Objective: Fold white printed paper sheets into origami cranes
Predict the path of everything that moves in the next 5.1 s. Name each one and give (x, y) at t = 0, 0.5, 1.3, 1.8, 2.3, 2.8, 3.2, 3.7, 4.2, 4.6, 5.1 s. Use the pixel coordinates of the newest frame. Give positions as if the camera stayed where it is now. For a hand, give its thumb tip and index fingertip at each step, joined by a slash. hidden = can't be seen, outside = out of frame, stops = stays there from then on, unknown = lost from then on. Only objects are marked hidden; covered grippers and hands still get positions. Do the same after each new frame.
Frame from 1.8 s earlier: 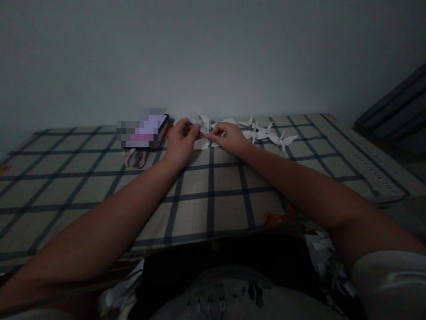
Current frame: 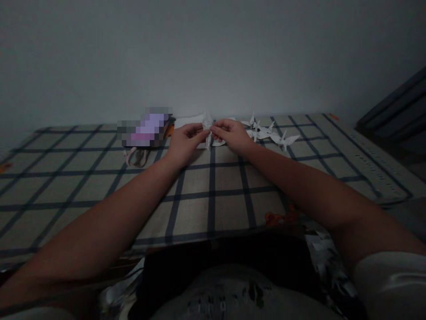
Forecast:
partly folded white paper crane: (208, 130) (207, 132) (213, 132) (212, 137) (213, 137) (212, 134) (208, 133) (209, 132) (208, 135) (210, 139) (209, 141)
left hand: (211, 132)/(208, 127) (208, 131)/(207, 132) (210, 132)/(211, 132) (213, 135)/(212, 138) (212, 134)/(210, 138) (211, 132)/(206, 133) (206, 128)/(207, 128) (209, 131)/(207, 134) (208, 133)/(206, 135) (212, 136)/(209, 139) (212, 140)/(208, 142)

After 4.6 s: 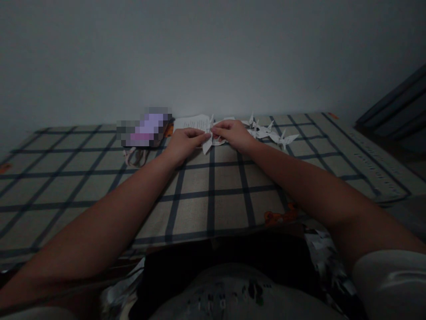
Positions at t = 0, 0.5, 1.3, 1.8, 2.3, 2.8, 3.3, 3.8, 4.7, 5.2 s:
partly folded white paper crane: (209, 139) (208, 141) (212, 140) (212, 139) (211, 138) (207, 133) (208, 129) stops
left hand: (211, 136)/(208, 138) (211, 139)/(207, 142) (213, 142)/(209, 145) (214, 141)/(209, 146) (214, 141)/(209, 145) (208, 132)/(205, 135) (209, 134)/(209, 134) (208, 131)/(207, 132) (209, 133)/(206, 131) (207, 135)/(202, 126)
right hand: (210, 130)/(211, 132) (211, 126)/(213, 134) (216, 120)/(219, 130) (212, 118)/(219, 130) (212, 119)/(216, 128) (207, 132)/(209, 132) (206, 139)/(211, 137) (208, 135)/(213, 133) stops

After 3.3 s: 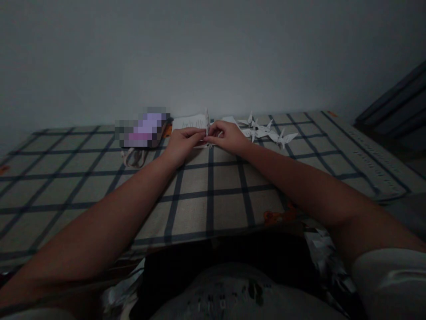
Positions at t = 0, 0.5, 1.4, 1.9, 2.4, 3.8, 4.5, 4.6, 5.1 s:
left hand: (207, 133)/(207, 134) (207, 130)/(206, 132) (207, 133)/(204, 131) (206, 134)/(201, 126) (205, 134)/(201, 125) (207, 134)/(199, 127) (206, 133)/(201, 128) (205, 133)/(201, 129) (207, 132)/(201, 124)
right hand: (204, 139)/(210, 137) (207, 135)/(212, 132) (211, 131)/(208, 131) (207, 131)/(209, 129) (207, 130)/(208, 130) (206, 131)/(208, 131) (208, 133)/(209, 134) (207, 133)/(209, 133) (211, 120)/(211, 124)

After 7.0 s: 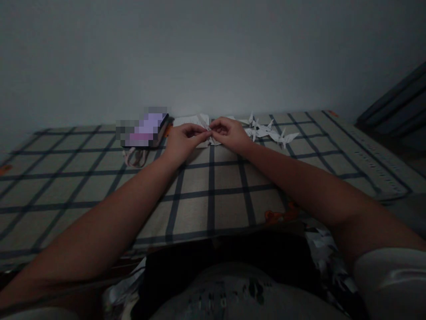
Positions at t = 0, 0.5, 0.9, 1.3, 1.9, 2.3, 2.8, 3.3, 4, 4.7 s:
left hand: (211, 134)/(207, 134) (205, 134)/(203, 130) (204, 133)/(203, 127) (207, 131)/(204, 129) (207, 132)/(202, 127) (205, 131)/(202, 123) (206, 133)/(205, 124) (210, 137)/(207, 129) (205, 130)/(199, 128) (203, 132)/(200, 125)
right hand: (209, 133)/(209, 129) (208, 131)/(207, 126) (207, 130)/(208, 127) (206, 128)/(208, 125) (208, 132)/(208, 126) (208, 132)/(207, 125) (210, 127)/(209, 126) (209, 130)/(208, 128) (208, 132)/(206, 130) (213, 124)/(214, 122)

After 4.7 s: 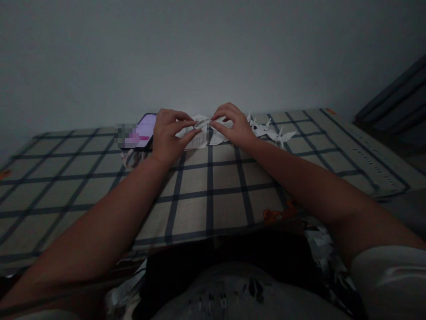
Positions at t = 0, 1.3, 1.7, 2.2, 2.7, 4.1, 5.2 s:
partly folded white paper crane: (203, 124) (204, 133) (205, 135) (206, 138) (206, 133) (205, 132) (208, 138)
left hand: (201, 133)/(198, 126) (205, 138)/(202, 132) (204, 141)/(206, 130) (204, 139)/(206, 133) (202, 137)/(205, 133) stops
right hand: (210, 125)/(212, 123) (209, 134)/(210, 134) (210, 134)/(209, 134) (209, 134)/(207, 136) (207, 135)/(207, 133) (206, 134)/(208, 132) (210, 134)/(208, 135)

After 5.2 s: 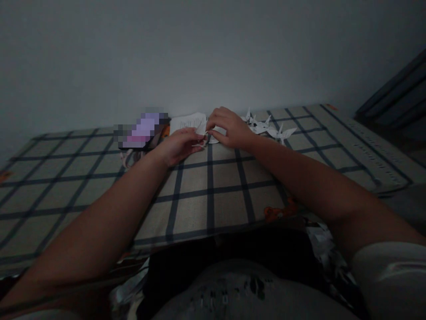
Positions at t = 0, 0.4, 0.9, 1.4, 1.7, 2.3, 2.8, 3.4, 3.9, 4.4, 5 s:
partly folded white paper crane: (207, 136) (205, 135) (198, 122) (199, 122) (197, 121) (196, 121) (195, 121) (199, 123) (201, 128) (204, 126) (201, 124)
left hand: (205, 137)/(203, 135) (206, 137)/(204, 137) (203, 124)/(201, 128) (205, 128)/(201, 128) (202, 127)/(199, 126) (202, 127)/(199, 125) (202, 126)/(201, 124) (203, 130)/(201, 129) (203, 128)/(204, 127) (204, 130)/(201, 127) (193, 118)/(193, 126)
right hand: (209, 132)/(207, 133) (209, 133)/(207, 133) (208, 129)/(204, 127) (210, 131)/(204, 129) (208, 132)/(201, 129) (206, 126)/(203, 126) (203, 125)/(202, 126) (203, 125)/(205, 128) (202, 123)/(204, 129) (207, 125)/(207, 126) (209, 122)/(209, 123)

